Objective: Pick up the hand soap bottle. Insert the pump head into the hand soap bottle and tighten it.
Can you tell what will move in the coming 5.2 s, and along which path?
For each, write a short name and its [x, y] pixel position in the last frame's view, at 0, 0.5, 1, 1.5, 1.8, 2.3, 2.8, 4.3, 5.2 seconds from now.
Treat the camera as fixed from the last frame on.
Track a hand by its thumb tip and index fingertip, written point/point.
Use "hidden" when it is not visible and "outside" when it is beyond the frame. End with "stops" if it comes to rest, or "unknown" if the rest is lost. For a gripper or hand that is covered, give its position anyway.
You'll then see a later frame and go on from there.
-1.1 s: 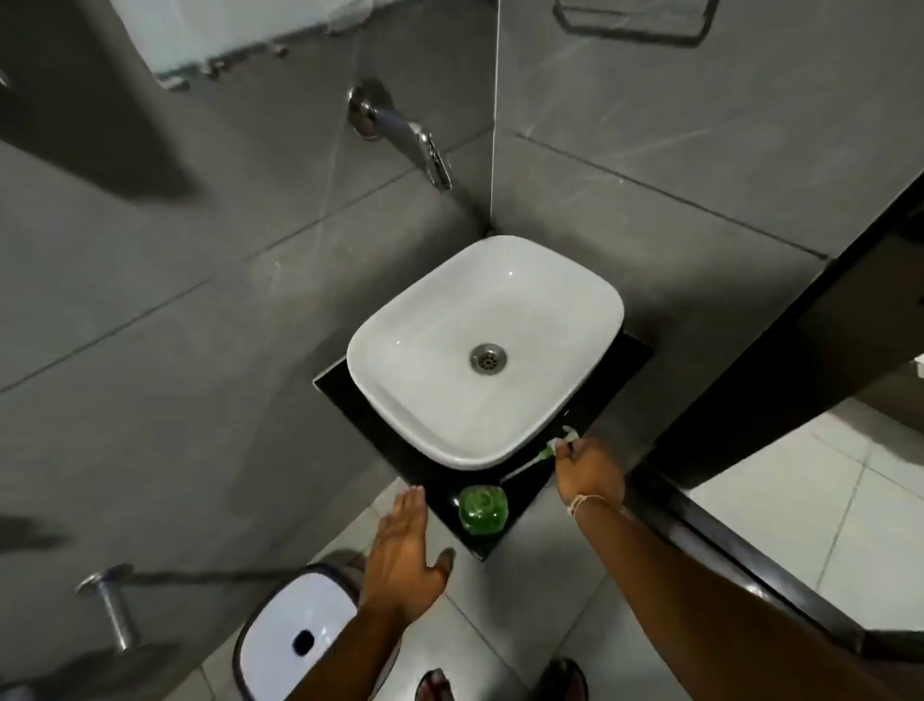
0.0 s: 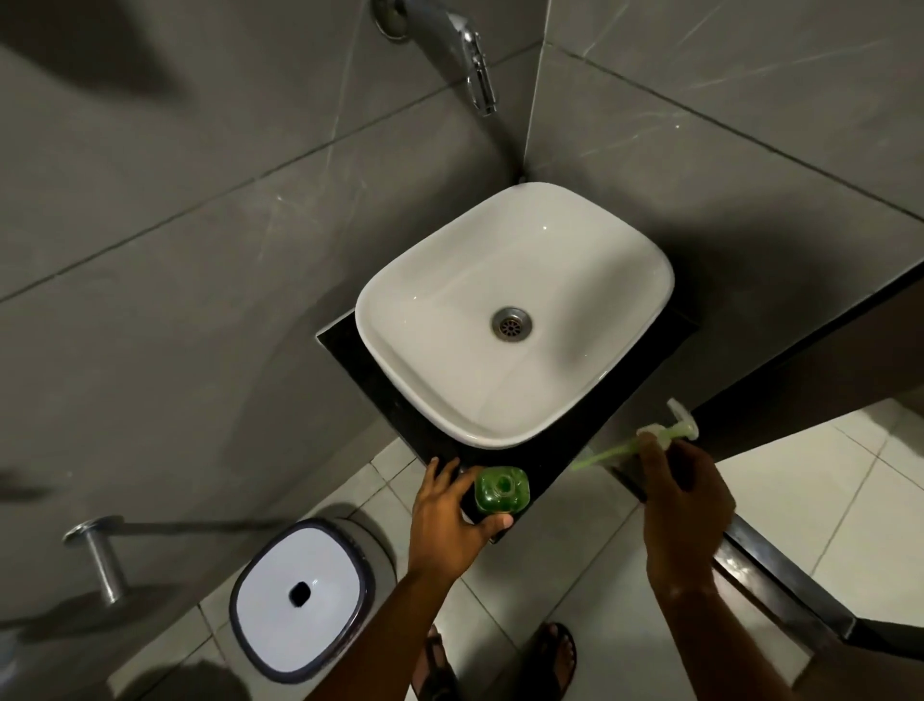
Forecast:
white soap pump head with tube: [658, 435] [543, 455] [500, 480] [501, 479] [504, 476] stops
left hand: [514, 516]/[482, 465] [512, 518]/[479, 465] [510, 514]/[479, 465] [503, 512]/[479, 464] [499, 513]/[478, 464] stops
right hand: [643, 440]/[644, 445] [527, 469]/[548, 472] [500, 496]/[512, 469] [488, 500]/[508, 458] [482, 494]/[510, 485] [480, 492]/[515, 488] [476, 495]/[503, 469] [486, 494]/[514, 486] [485, 492]/[508, 478]

